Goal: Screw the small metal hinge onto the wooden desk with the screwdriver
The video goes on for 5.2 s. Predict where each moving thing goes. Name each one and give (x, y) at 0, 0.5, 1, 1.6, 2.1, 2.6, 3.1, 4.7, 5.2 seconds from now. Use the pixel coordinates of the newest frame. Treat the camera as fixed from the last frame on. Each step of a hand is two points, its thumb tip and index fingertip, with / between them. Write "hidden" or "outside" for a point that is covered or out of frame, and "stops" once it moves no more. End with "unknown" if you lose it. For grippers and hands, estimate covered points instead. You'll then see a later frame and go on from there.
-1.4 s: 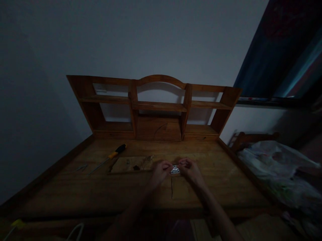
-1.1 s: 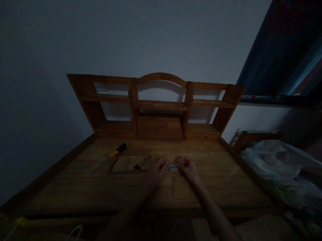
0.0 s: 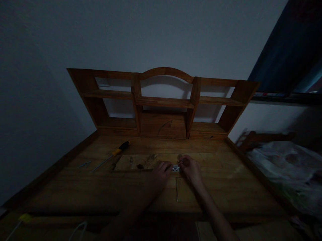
left hand: (170, 173)/(174, 166) (171, 171)/(175, 166) (172, 169)/(174, 166) (172, 168)/(174, 165) (172, 169)/(174, 165) (172, 169)/(174, 165) (172, 168)/(174, 165) (173, 168)/(172, 159) (173, 171)/(175, 165)
right hand: (180, 163)/(180, 160) (182, 168)/(180, 163) (182, 168)/(179, 164) (186, 157)/(184, 153) (176, 155)/(174, 156) (174, 160)/(174, 161) (173, 164)/(172, 164) unknown

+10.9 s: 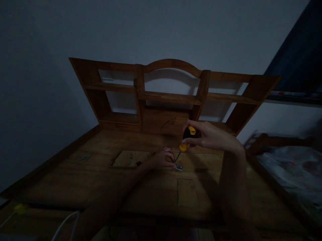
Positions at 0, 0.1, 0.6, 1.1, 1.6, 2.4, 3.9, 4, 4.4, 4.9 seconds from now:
yellow and black screwdriver: (184, 147) (183, 147) (183, 146) (183, 146) (182, 146) (178, 144) stops
right hand: (184, 143)/(186, 135) (184, 143)/(185, 135) (184, 144)/(185, 136) (184, 143)/(185, 135) (183, 142)/(186, 135) (175, 136)/(177, 130) (180, 137)/(170, 130) (180, 137)/(170, 130) (181, 136)/(173, 126) (177, 134)/(173, 125)

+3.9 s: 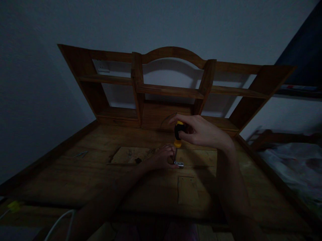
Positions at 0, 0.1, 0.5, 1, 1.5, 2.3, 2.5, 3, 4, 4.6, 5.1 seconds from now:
right hand: (182, 133)/(171, 125) (182, 133)/(171, 125) (183, 132)/(174, 121) (178, 130)/(174, 120) (180, 130)/(174, 122) (174, 131)/(171, 124) (177, 131)/(171, 121) (174, 129)/(172, 123) (175, 127)/(178, 125) (177, 128)/(179, 126) (178, 127)/(178, 124)

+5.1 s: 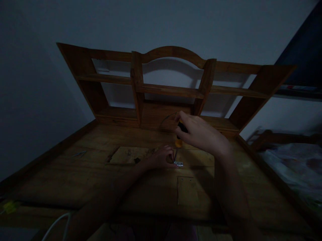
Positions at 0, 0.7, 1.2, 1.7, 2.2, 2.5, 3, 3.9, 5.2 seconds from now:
right hand: (178, 127)/(177, 124) (179, 129)/(179, 126) (176, 129)/(177, 121) (179, 132)/(180, 125) (179, 129)/(177, 127) (180, 132)/(177, 126) (179, 131)/(177, 127) (176, 132)/(178, 126) (178, 135)/(173, 126)

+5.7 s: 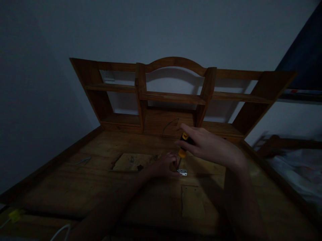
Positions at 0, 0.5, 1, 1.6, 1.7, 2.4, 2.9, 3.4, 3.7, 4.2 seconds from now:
right hand: (179, 142)/(177, 133) (180, 145)/(180, 134) (186, 144)/(182, 135) (181, 141)/(184, 136) (182, 143)/(186, 135) (182, 147)/(180, 136) (184, 146)/(179, 138) (186, 146)/(183, 137) (180, 144)/(182, 135) (178, 140)/(185, 132)

